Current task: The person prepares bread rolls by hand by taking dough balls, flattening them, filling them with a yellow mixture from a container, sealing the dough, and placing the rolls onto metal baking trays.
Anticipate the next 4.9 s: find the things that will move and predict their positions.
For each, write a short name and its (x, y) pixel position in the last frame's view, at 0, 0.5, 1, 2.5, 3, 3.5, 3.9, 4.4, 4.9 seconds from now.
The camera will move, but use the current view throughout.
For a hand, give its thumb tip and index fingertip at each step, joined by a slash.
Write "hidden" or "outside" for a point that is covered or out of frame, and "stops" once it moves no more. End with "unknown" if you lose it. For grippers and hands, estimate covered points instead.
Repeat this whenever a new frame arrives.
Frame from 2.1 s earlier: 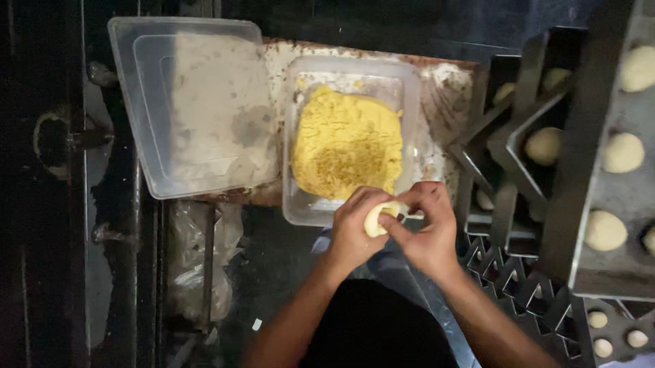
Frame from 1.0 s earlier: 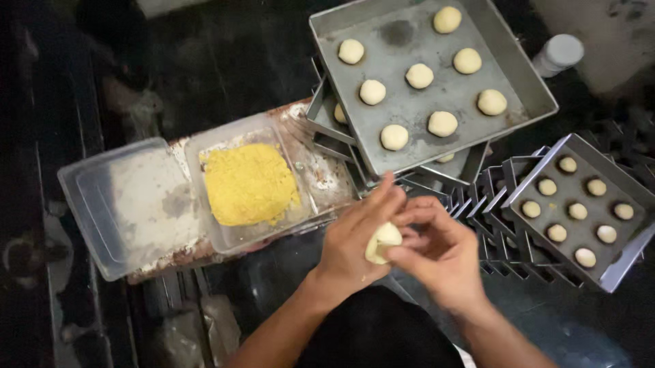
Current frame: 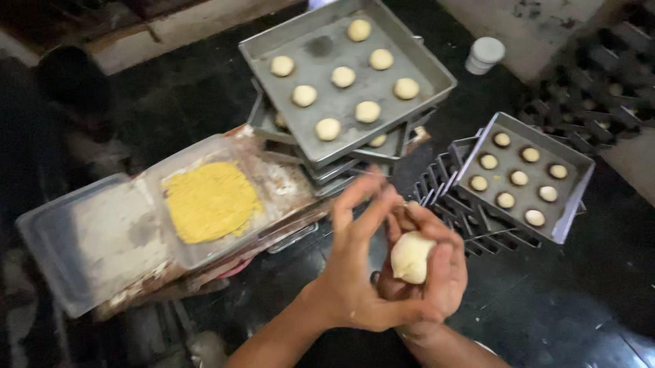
pale dough ball: (411, 257) (564, 229) (469, 133) (328, 70) (331, 51) stops
pale dough ball: (358, 30) (358, 30) (358, 30) (358, 30) (404, 115) (383, 211) (267, 251) (205, 248) (226, 208)
small metal spoon: (266, 184) (266, 184) (266, 184) (266, 184) (266, 184) (266, 184) (266, 184) (279, 200) (282, 189)
left hand: (424, 274)/(424, 240) (583, 228)/(587, 166) (433, 127)/(410, 99) (354, 138)/(342, 136) (404, 107)/(389, 106) (402, 221)/(389, 199) (285, 238)/(266, 233) (223, 238)/(205, 233) (238, 200)/(222, 193)
right hand: (450, 251)/(429, 230) (575, 228)/(549, 231) (488, 120)/(471, 124) (339, 89)/(320, 76) (410, 121)/(413, 109) (386, 208)/(391, 200) (289, 218)/(287, 208) (264, 201)/(259, 191) (245, 173)/(242, 177)

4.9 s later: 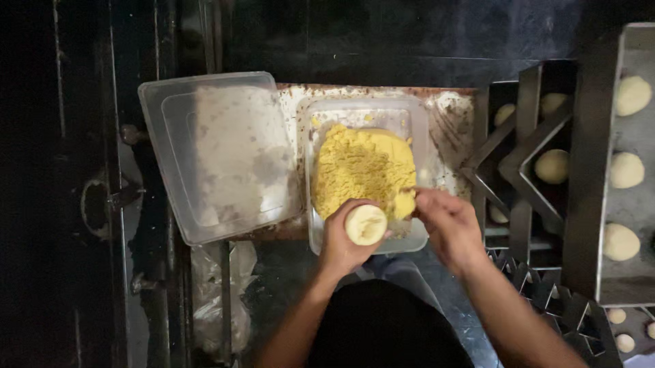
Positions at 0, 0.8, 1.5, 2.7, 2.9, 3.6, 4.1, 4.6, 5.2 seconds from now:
pale dough ball: (365, 225) (461, 277) outside outside outside outside outside outside outside
small metal spoon: (411, 198) (387, 173) (387, 173) hidden hidden hidden hidden hidden hidden
left hand: (390, 233)/(375, 207) (468, 276)/(471, 252) outside outside outside outside outside outside outside
right hand: (420, 204)/(408, 199) (452, 299)/(458, 289) outside outside outside outside outside outside outside

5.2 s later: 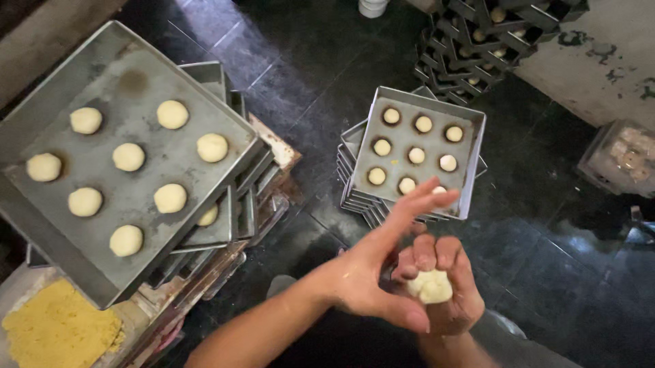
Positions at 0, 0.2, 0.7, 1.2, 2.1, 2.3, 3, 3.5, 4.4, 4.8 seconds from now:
pale dough ball: (430, 286) (420, 263) (286, 194) (133, 85) (129, 80) (131, 80) (138, 81) (147, 88) (188, 122) (306, 162)
left hand: (426, 320)/(446, 205) (422, 279)/(417, 190) (205, 213)/(178, 175) (84, 217)/(61, 198) (162, 115)/(134, 74) (157, 106)/(131, 70) (148, 88)/(133, 67) (155, 89)/(142, 75) (169, 153)/(142, 108) (286, 178)/(279, 148)
right hand: (463, 262)/(445, 268) (446, 240)/(429, 247) (295, 171)/(282, 175) (117, 84)/(125, 76) (228, 139)/(224, 131) (239, 156)/(234, 146) (140, 156)/(134, 137) (161, 161)/(158, 145) (249, 90)/(198, 81) (350, 152)/(324, 148)

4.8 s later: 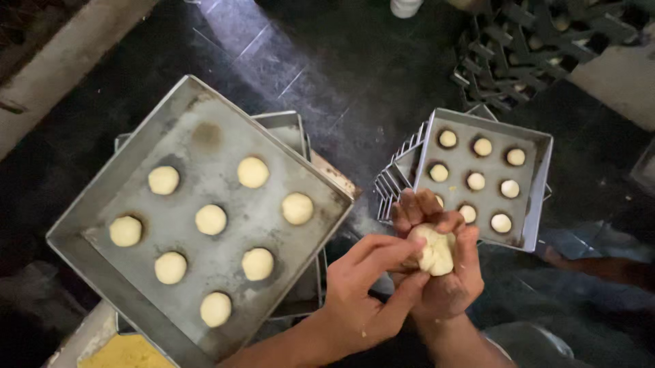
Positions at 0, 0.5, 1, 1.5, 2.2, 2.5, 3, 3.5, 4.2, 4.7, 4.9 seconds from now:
pale dough ball: (433, 249) (510, 275) (518, 287) (502, 284) (496, 292) (490, 292) (478, 306) (474, 305) (214, 138) (205, 134) (189, 159)
left hand: (420, 277)/(415, 247) (514, 296)/(511, 270) (511, 297)/(527, 285) (496, 305)/(513, 286) (488, 311)/(509, 297) (487, 306)/(497, 298) (488, 314)/(493, 230) (475, 315)/(470, 234) (211, 308)/(195, 293) (230, 318)/(216, 306) (186, 331)/(191, 325)
right hand: (475, 230)/(443, 225) (527, 256)/(501, 253) (524, 270)/(508, 268) (515, 265)/(493, 260) (508, 270)/(485, 266) (507, 280)/(486, 271) (504, 293)/(481, 293) (505, 288)/(482, 295) (200, 137)/(208, 126) (201, 146)/(208, 118) (206, 150)/(207, 128)

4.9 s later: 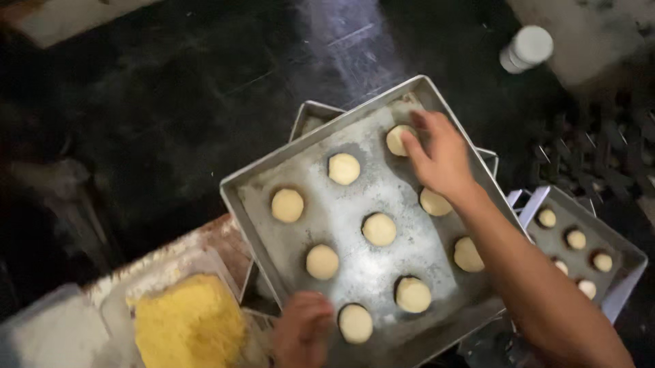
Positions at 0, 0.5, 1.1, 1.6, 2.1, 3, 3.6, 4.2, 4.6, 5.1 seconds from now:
pale dough ball: hidden (270, 246) (270, 246) (270, 246) (270, 246) (270, 246) (270, 246) (270, 246) (270, 246) (255, 309)
square metal baking tray: (379, 229) (379, 229) (379, 229) (379, 229) (379, 229) (561, 271) (585, 249) (581, 258) (534, 275) (534, 275)
left hand: (319, 304)/(325, 301) outside outside outside (278, 355)/(271, 337) outside outside outside (326, 363)/(324, 355) (235, 364)/(228, 345)
right hand: (404, 136)/(412, 115) outside (226, 292)/(227, 285) (223, 343)/(230, 335) (363, 280)/(361, 253) outside (564, 306)/(552, 315) (532, 318)/(516, 327) (445, 292)/(446, 290) (271, 316)/(281, 290)

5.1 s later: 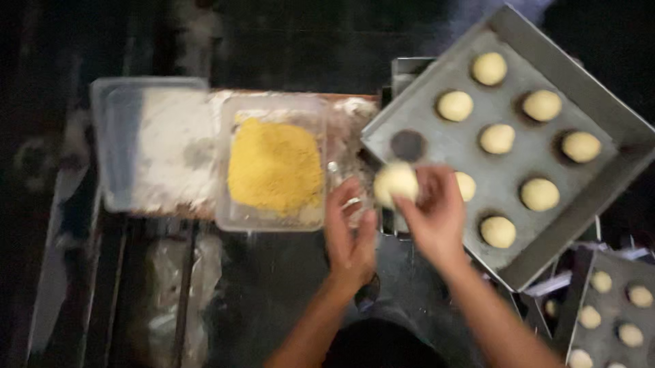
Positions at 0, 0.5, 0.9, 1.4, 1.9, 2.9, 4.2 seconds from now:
pale dough ball: (395, 185) (368, 286) (289, 258) (231, 221) (245, 200) (311, 204) (294, 325)
small metal spoon: (334, 174) (322, 195) (314, 211) (262, 156) (272, 179) hidden hidden
left hand: (373, 214)/(365, 200) (385, 312)/(370, 264) (315, 266)/(299, 245) (247, 225)/(232, 205) (261, 208)/(254, 190) (336, 220)/(329, 170) outside/(331, 326)
right hand: (400, 201)/(418, 183) (379, 284)/(384, 290) (312, 213)/(312, 203) (263, 156)/(260, 146) (281, 185)/(279, 186) (330, 213)/(333, 200) (343, 337)/(325, 278)

